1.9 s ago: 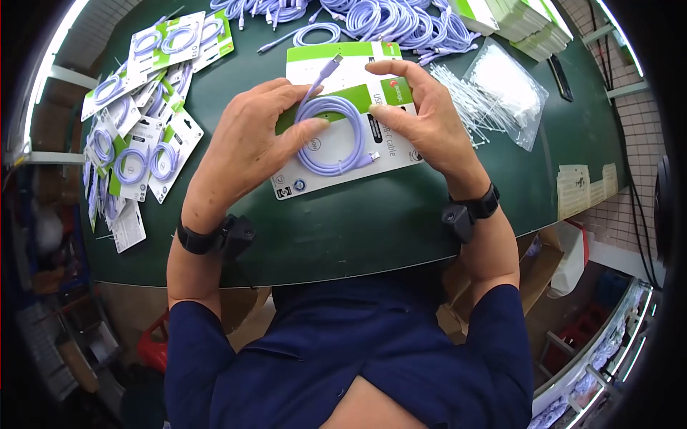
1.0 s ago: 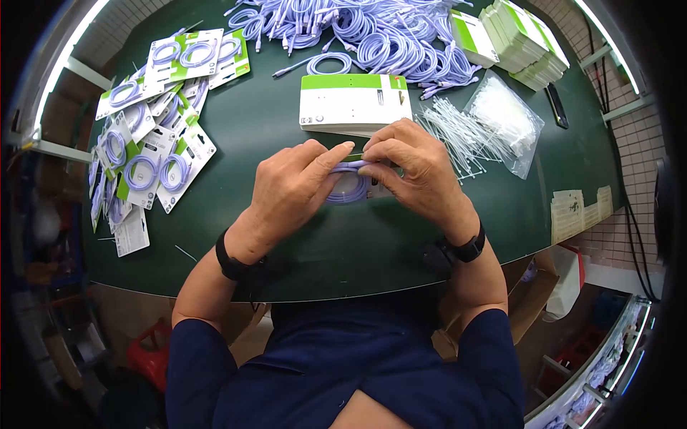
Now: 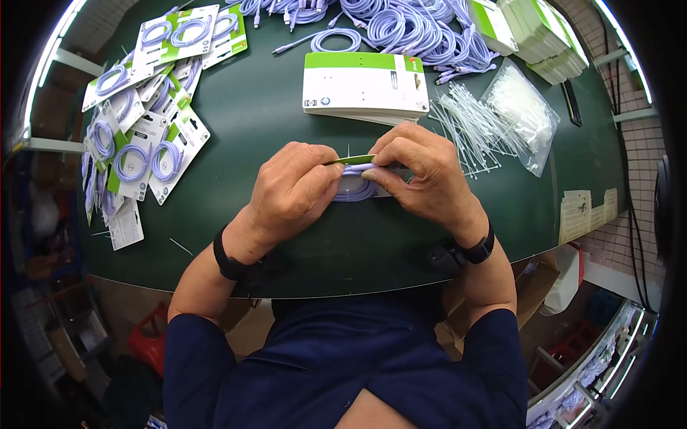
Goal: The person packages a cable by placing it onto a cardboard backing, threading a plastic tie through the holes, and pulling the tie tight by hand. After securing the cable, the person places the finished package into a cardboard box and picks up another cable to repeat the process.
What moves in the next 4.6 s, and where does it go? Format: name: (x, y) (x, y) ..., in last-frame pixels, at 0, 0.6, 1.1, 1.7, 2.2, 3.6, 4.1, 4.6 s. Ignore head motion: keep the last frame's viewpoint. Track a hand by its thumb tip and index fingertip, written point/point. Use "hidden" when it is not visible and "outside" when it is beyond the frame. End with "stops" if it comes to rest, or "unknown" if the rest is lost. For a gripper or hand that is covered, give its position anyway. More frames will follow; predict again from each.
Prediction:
green and white backing card: (352, 175) (377, 172) (377, 171) (400, 186) stops
coiled purple cable: (349, 181) (359, 179) (359, 180) (381, 192) stops
white zip tie: hidden hidden (432, 131) (463, 102) (445, 101) (388, 143) (386, 143) (386, 155)
left hand: (334, 173)/(334, 171) (339, 173)/(342, 172) (337, 170)/(341, 172) (361, 183)/(367, 184) stops
right hand: (371, 172)/(382, 162) (446, 146)/(451, 137) (436, 130)/(443, 126) (470, 88)/(462, 78) (437, 110)/(431, 95) (387, 126)/(386, 129) (383, 134)/(382, 134) (382, 150)/(382, 153)

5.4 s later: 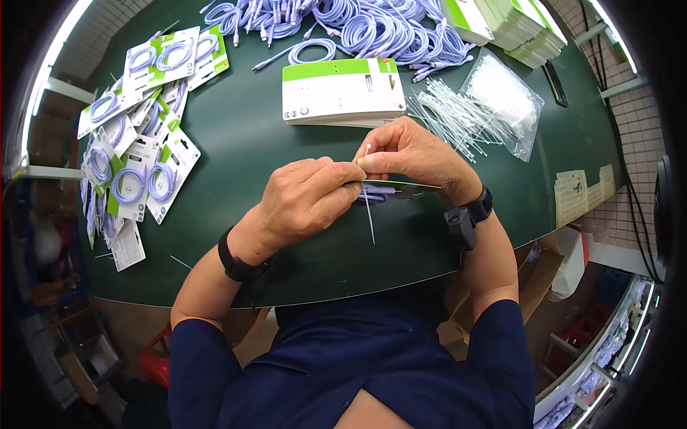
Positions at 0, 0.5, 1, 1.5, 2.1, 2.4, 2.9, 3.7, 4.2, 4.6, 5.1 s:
green and white backing card: (376, 190) (368, 187) (353, 188) (353, 193) (354, 194) (356, 197) (355, 197) (347, 192) (346, 188) (338, 188) (334, 185)
coiled purple cable: (366, 195) (354, 194) (346, 191) (346, 193) (349, 194) (350, 197) (351, 198) (341, 193) (339, 191) (333, 190) (329, 188)
white zip tie: (366, 195) (350, 180) (345, 161) (340, 152) (341, 157) (345, 158) (346, 157) (345, 161) (347, 193) (341, 176) (338, 170)
left hand: (348, 190)/(350, 188) (341, 184)/(338, 176) (336, 173)/(331, 164) (332, 175)/(332, 164) (334, 178)/(333, 167) (336, 181)/(336, 168) (337, 183)/(339, 170) (329, 177)/(328, 165) (330, 173)/(333, 162) (322, 172)/(329, 159) (312, 171)/(316, 160)
right hand: (361, 168)/(358, 169) (394, 134)/(388, 122) (343, 165)/(346, 158) (340, 156)/(345, 151) (339, 151)/(344, 148) (342, 144)/(348, 143) (342, 138)/(350, 137) (347, 158)/(331, 149) (348, 194)/(329, 184) (344, 185)/(331, 176) (344, 189)/(338, 190)

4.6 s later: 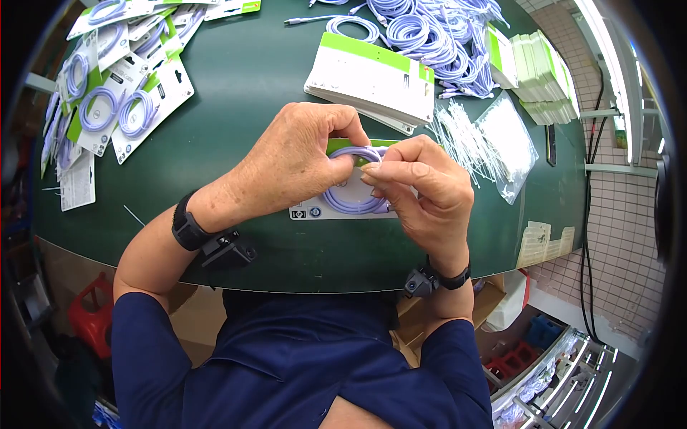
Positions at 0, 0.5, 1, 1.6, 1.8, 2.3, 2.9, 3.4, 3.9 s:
green and white backing card: (360, 180) (360, 177) (355, 177) (354, 177) (353, 176) (361, 168) (391, 195) (389, 205) (382, 210)
coiled purple cable: (353, 181) (354, 178) (351, 177) (350, 178) (349, 178) (352, 170) (370, 199) (367, 206) (365, 206)
white zip tie: (374, 169) (377, 163) (372, 161) (372, 155) (369, 155) (360, 147) (364, 173) (383, 162) (374, 169)
left hand: (349, 158)/(358, 146) (340, 154)/(348, 143) (335, 154)/(342, 144) (338, 153)/(343, 144) (344, 153)/(348, 142) (332, 147)/(340, 137) (345, 170)/(361, 157) (346, 188)/(372, 175) (361, 209)/(385, 190)
right hand: (370, 179)/(367, 167) (371, 185)/(377, 186) (369, 179)/(383, 182) (364, 174)/(376, 175) (364, 172)/(369, 171) (390, 154)/(393, 150) (372, 198)/(366, 160) (385, 164)/(391, 156) (389, 156)/(391, 156)

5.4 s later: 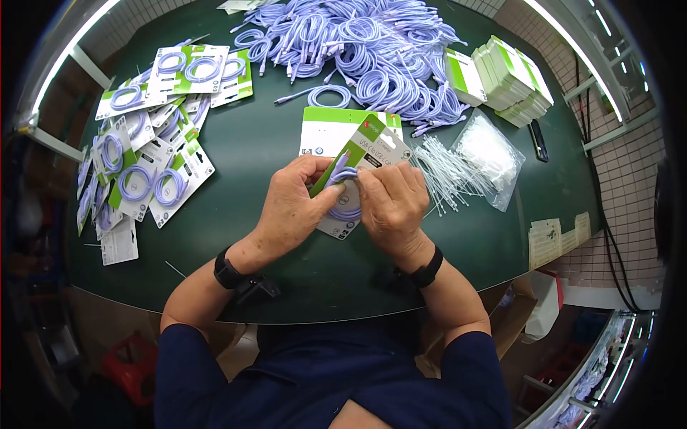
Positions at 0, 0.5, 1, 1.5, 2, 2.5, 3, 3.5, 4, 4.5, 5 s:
green and white backing card: (357, 175) (352, 181) (349, 173) (349, 208) (339, 173) (345, 192) (347, 193) (349, 193) (348, 192) (348, 195) (339, 171)
coiled purple cable: (348, 194) (344, 198) (341, 191) (349, 212) (344, 180) (342, 194) (347, 194) (347, 199) (348, 197) (350, 199) (342, 181)
left hand: (338, 188)/(339, 168) (337, 191)/(340, 170) (332, 182)/(334, 161) (341, 208)/(349, 174) (333, 170)/(306, 128) (338, 176)/(323, 147) (338, 180)/(341, 173) (345, 186)/(346, 171) (344, 185)/(344, 168) (344, 184)/(345, 169) (324, 170)/(326, 158)
right hand: (361, 182)/(359, 171) (354, 182)/(349, 173) (372, 170)/(384, 144) (352, 216)/(346, 178) (361, 190)/(362, 171) (361, 185)/(366, 166) (365, 182)/(365, 164) (365, 183)/(361, 171) (372, 186)/(357, 173) (367, 183)/(355, 168) (425, 150)/(426, 138)

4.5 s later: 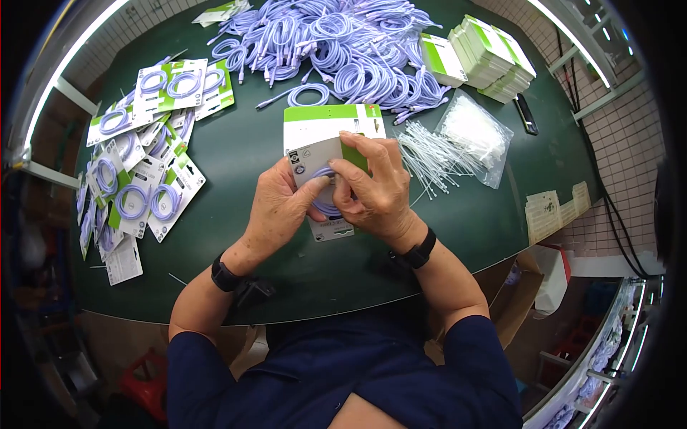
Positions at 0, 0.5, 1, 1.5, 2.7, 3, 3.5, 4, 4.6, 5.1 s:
green and white backing card: (332, 188) (321, 166) (332, 175) (349, 223) (297, 150) (296, 150) (299, 152) (305, 180) (325, 198) (328, 201)
coiled purple cable: (334, 192) (324, 175) (334, 187) hidden hidden hidden hidden hidden (329, 207) (327, 209)
white zip tie: hidden hidden hidden (361, 190) (326, 115) (325, 114) (328, 120) (330, 137) hidden hidden
white zip tie: hidden hidden (400, 149) (414, 137) (383, 195) (370, 204) (365, 202) (352, 207) (330, 211) (336, 207)
left hand: (326, 178)/(326, 163) (305, 167)/(307, 155) (331, 190)/(327, 170) (347, 232)/(351, 213) (312, 181)/(300, 171) (312, 181)/(300, 173) (316, 184)/(302, 175) (321, 209)/(317, 199) (306, 175)/(313, 167) (311, 176)/(319, 154)
right hand: (349, 174)/(334, 161) (404, 136)/(404, 123) (400, 152)/(407, 152) (413, 135)/(415, 133) (371, 200)/(380, 191) (362, 215)/(370, 206) (357, 207)/(363, 199) (348, 210)/(350, 202) (361, 183)/(371, 163) (337, 195)/(331, 194)

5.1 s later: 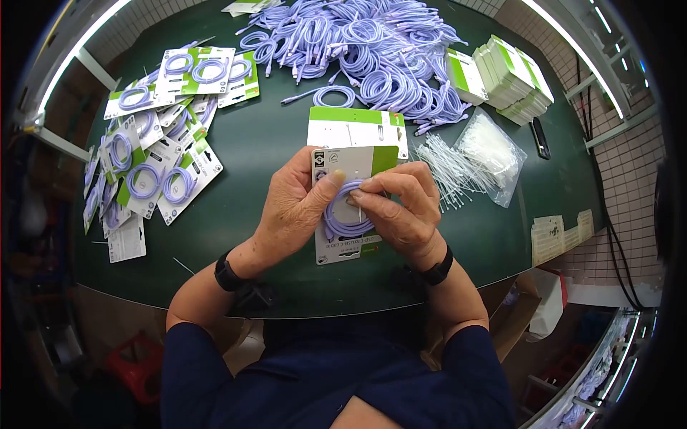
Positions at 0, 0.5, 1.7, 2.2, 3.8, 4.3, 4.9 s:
coiled purple cable: (350, 209) (352, 197) (351, 196) (349, 194) hidden (354, 205) (354, 206)
white zip tie: (359, 208) (353, 210) (355, 217) (356, 214) (365, 190) stops
right hand: (360, 197)/(356, 195) (349, 212)/(355, 211) (346, 228)/(358, 226) (349, 215)/(353, 211) (372, 199)/(370, 195) (369, 196)/(369, 192) (368, 191)/(369, 186)

